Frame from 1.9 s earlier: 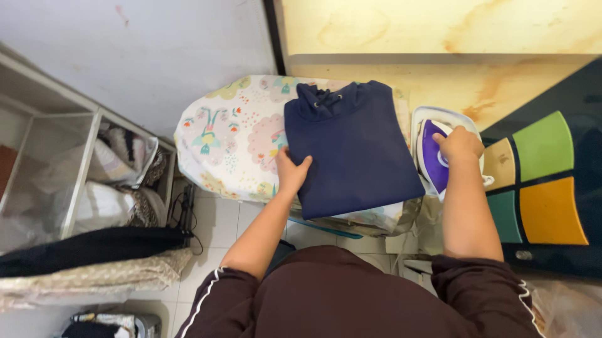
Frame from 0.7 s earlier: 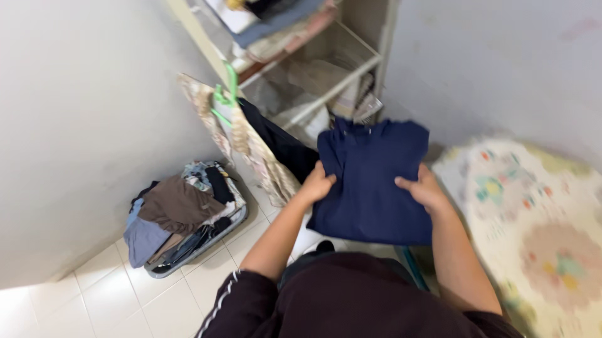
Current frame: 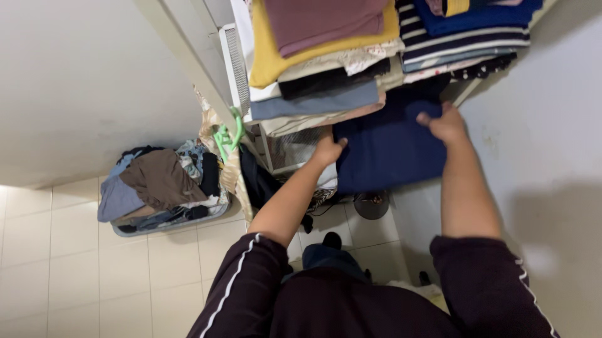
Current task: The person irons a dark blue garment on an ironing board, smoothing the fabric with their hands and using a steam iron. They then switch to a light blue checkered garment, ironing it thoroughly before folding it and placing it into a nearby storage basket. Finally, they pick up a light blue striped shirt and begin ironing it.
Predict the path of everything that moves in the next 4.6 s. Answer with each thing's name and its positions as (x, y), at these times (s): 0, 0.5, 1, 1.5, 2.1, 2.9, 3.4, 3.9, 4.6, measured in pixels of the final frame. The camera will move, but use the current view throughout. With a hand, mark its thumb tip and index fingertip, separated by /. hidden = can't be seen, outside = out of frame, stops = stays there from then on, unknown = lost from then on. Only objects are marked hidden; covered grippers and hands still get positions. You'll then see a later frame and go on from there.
folded navy hoodie: (390, 144) (495, 7) stops
light blue checkered shorts: (118, 195) (118, 195) (118, 195) (118, 195) (118, 195) (165, 213) (221, 250) (283, 265) (418, 328)
left hand: (346, 139)/(332, 119) (324, 165)/(317, 146) (239, 179)/(238, 170) (203, 250)/(203, 244) (189, 261)/(190, 257) (193, 230)/(189, 222) (207, 240)/(223, 234) (312, 249)/(313, 227) (443, 284)/(456, 268)
right hand: (420, 118)/(432, 104) (364, 173)/(365, 166) (289, 181)/(286, 176) (243, 237)/(245, 233) (212, 227)/(213, 221) (201, 240)/(201, 211) (261, 226)/(262, 219) (329, 257)/(335, 232) (435, 280)/(436, 272)

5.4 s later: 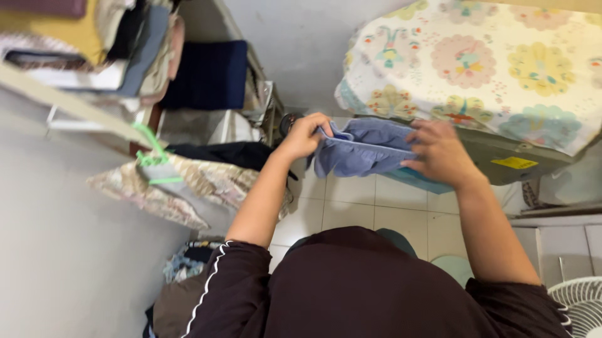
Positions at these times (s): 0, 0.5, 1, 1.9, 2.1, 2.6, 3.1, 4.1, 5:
light blue checkered shorts: (365, 150) (432, 102) outside (469, 46) (459, 46) (461, 56) outside (485, 34) (483, 41)
left hand: (324, 136)/(328, 134) (392, 51)/(404, 31) outside (389, 48)/(380, 31) (388, 41)/(377, 32) (397, 46)/(387, 39) outside (468, 70)/(466, 42) (513, 76)/(508, 85)
right hand: (406, 167)/(417, 157) (480, 102)/(488, 84) outside (519, 73)/(538, 59) (521, 44)/(538, 32) (501, 24)/(500, 20) outside (484, 61)/(489, 42) outside

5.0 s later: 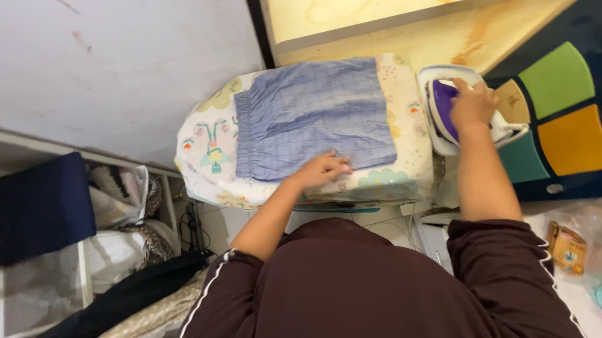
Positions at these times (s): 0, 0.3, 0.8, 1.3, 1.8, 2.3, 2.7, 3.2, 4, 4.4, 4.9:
purple and white steam iron: (466, 115) (445, 135) (328, 162) (327, 168) (380, 146) (330, 142) (363, 125) (349, 96) (401, 95) stops
light blue checkered shorts: (318, 118) (318, 118) (311, 118) (311, 116) (306, 117) (302, 119) (302, 119) (302, 119) (305, 119) (291, 149) (296, 150)
left hand: (347, 169)/(351, 172) (255, 158)/(253, 153) (252, 166)/(231, 159) (243, 164)/(235, 166) (241, 164)/(231, 164) (258, 155)/(256, 137) (255, 152)/(250, 133) (244, 156)/(239, 136) (248, 150)/(231, 148) (227, 178)/(207, 171) (248, 131)/(251, 125)
right hand: (454, 102)/(456, 83) (430, 129)/(430, 102) (303, 176)/(301, 157) (305, 184)/(303, 166) (351, 150)/(362, 129) (304, 143)/(314, 128) (336, 126)/(350, 110) (321, 93)/(334, 79) (373, 141)/(391, 139) (364, 169)/(376, 149) (383, 82)/(386, 62)

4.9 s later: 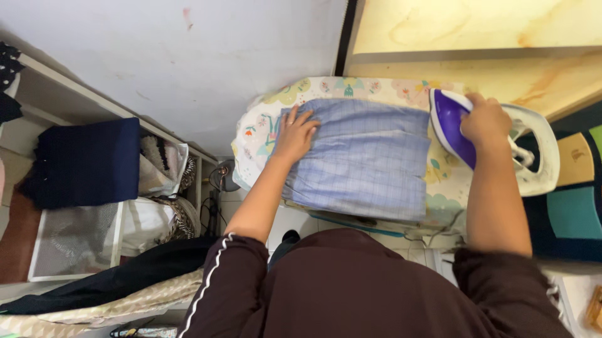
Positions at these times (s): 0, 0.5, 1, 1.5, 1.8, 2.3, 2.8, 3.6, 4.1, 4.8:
purple and white steam iron: (468, 131) (399, 151) (365, 125) (416, 114) (359, 117) (435, 119) (371, 156) (470, 150) (479, 150) (404, 127)
left hand: (315, 131)/(318, 126) (324, 99)/(320, 98) (297, 125)/(297, 112) (292, 126)/(291, 108) (293, 126)/(292, 107) (293, 131)/(298, 114) (295, 128)/(301, 116) (384, 108)/(386, 102) (355, 137)/(359, 134) (290, 116)/(273, 106)
right hand: (457, 114)/(465, 96) (373, 149)/(385, 134) (341, 127)/(349, 108) (391, 114)/(404, 93) (338, 122)/(348, 104) (413, 121)/(425, 102) (358, 166)/(357, 149) (449, 138)/(475, 133) (457, 141)/(482, 134) (387, 132)/(394, 110)

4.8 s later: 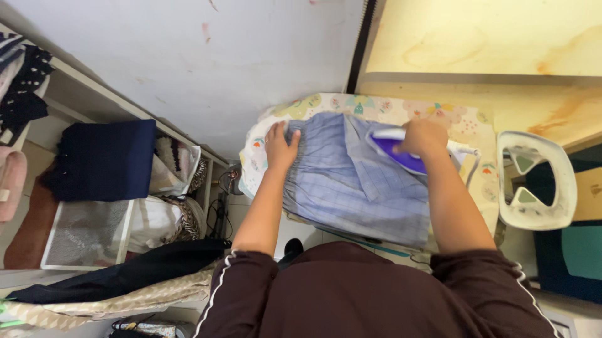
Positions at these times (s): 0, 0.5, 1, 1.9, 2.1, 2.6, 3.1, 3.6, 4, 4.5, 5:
purple and white steam iron: (414, 151) (419, 153) (388, 137) (481, 189) (484, 190) (493, 227) (407, 217) (412, 194) (439, 213) (481, 189) (481, 189)
left hand: (299, 130)/(283, 119) (296, 136)/(285, 131) (291, 139)/(280, 129) (409, 135)/(404, 114) (392, 237)/(404, 219) (390, 215)/(391, 213) (347, 159)/(346, 160) (324, 155)/(323, 157) (338, 159)/(333, 146) (376, 238)/(387, 221) (281, 221)/(296, 188)
right hand: (396, 154)/(405, 133) (400, 157)/(409, 138) (373, 138)/(385, 118) (462, 179)/(486, 173) (462, 183)/(486, 178) (469, 216)/(488, 208) (391, 230)/(394, 216) (399, 206)/(399, 189) (421, 220)/(428, 204) (426, 179)/(429, 172) (406, 221)/(418, 220)

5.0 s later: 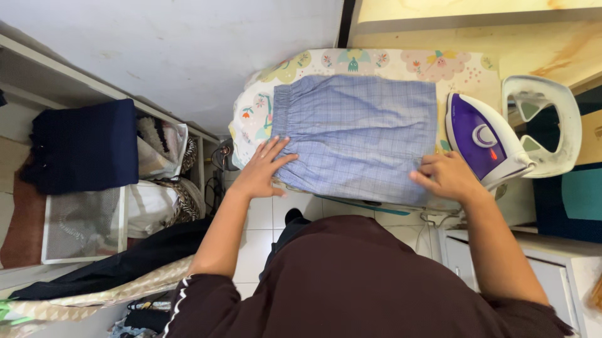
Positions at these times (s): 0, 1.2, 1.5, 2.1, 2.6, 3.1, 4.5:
purple and white steam iron: (483, 139) (483, 139) (483, 139) (452, 135) (436, 121) (360, 156) (427, 147)
light blue checkered shorts: (356, 139) (366, 133) (366, 114) (359, 108) stops
left hand: (282, 193)/(294, 158) (289, 77)/(281, 74) (297, 68)/(282, 60) (306, 136)/(299, 114) (293, 139)/(291, 131) (289, 135)/(277, 129) (291, 138)/(291, 113)
right hand: (410, 180)/(421, 177) (438, 78)/(455, 48) (446, 58)/(463, 35) (423, 122)/(448, 115) (410, 114)/(433, 106) (340, 171)/(340, 155) (402, 155)/(415, 137)

